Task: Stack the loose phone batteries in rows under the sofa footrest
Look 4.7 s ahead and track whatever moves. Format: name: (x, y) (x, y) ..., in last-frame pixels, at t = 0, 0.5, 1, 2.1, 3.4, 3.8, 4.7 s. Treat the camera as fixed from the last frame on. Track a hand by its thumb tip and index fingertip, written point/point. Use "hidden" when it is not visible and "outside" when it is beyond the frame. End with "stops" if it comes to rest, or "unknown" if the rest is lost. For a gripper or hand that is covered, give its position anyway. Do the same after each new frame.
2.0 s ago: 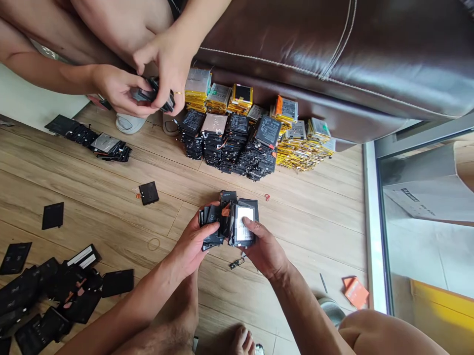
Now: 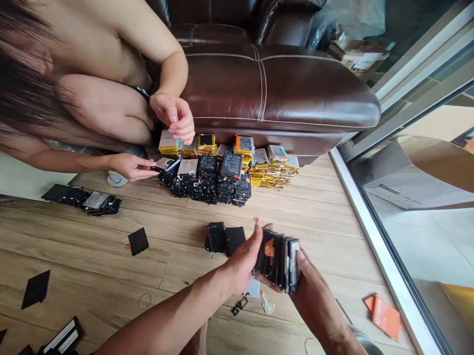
black battery stack with white label and orange tabs: (277, 261) (285, 242) (297, 239) (280, 222) hidden hidden (257, 177)
left hand: (258, 223)/(273, 227) (280, 216)/(279, 216) (289, 222)/(277, 214) (267, 209)/(265, 208) (242, 191)/(246, 197) (241, 203)/(250, 192) (239, 204)/(248, 199)
right hand: (294, 247)/(275, 235) (285, 236)/(288, 222) (285, 239)/(307, 225) (291, 215)/(280, 216) unknown

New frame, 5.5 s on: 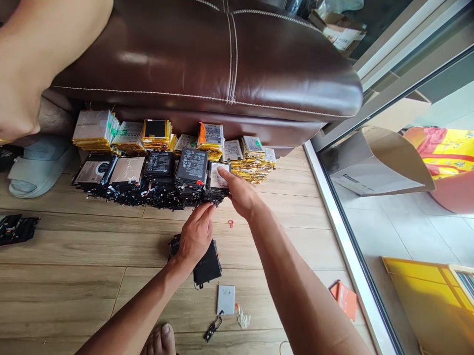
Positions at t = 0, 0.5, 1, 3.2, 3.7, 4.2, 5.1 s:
small stack of black batteries: (175, 248) (175, 248) (175, 248) (213, 285) (211, 280) (207, 287) (216, 280)
flat dark grey battery: (208, 264) (208, 264) (208, 264) (219, 276) (216, 273) (206, 284) (218, 279)
left hand: (209, 218)/(219, 205) (184, 216)/(197, 204) (165, 237)/(159, 229) (221, 259)/(224, 253) (206, 259)/(211, 249) (206, 280)/(208, 242) (202, 265)/(212, 245)

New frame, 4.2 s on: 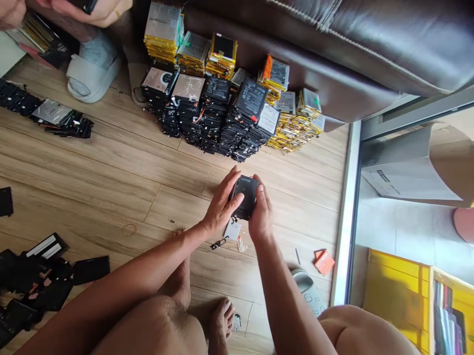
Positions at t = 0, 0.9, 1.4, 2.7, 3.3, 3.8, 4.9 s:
small stack of black batteries: (243, 201) (246, 203) (248, 204) (243, 203) (259, 200) (242, 189) (225, 190)
flat dark grey battery: (246, 196) (249, 200) (249, 200) (234, 179) (249, 192) (251, 206) (253, 208)
black battery with printed text: hidden hidden hidden (241, 198) (285, 187) (301, 115) (188, 96)
left hand: (244, 195)/(245, 174) (240, 187)/(247, 178) (251, 216)/(265, 185) (238, 194)/(231, 161) (251, 213)/(257, 172) (245, 221)/(269, 202) (249, 212)/(264, 204)

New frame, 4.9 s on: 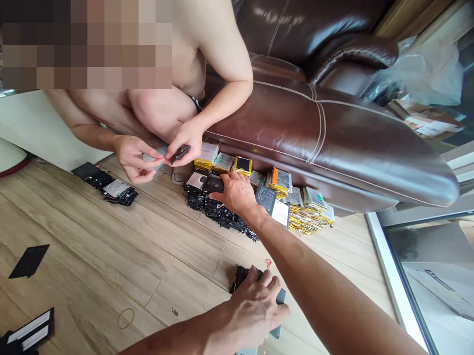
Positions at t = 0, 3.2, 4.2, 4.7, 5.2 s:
small stack of black batteries: (242, 280) (296, 242) (291, 228) stops
flat dark grey battery: (275, 312) (297, 233) (293, 222) stops
right hand: (211, 194)/(220, 180) (307, 229)/(285, 230) (297, 220)/(275, 227) (148, 233)/(161, 224) (119, 205)/(126, 179)

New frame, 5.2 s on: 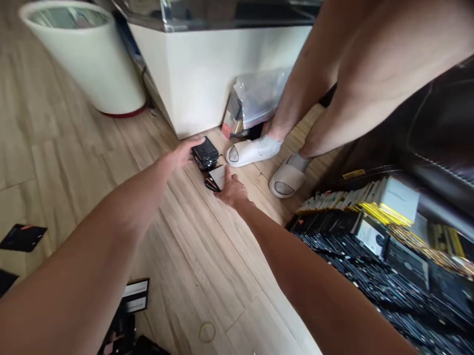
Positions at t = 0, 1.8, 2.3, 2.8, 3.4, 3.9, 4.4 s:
battery stack with silver-white top: (218, 178) hidden outside stops
right hand: (214, 193)/(228, 165) outside outside/(316, 346) outside outside outside outside

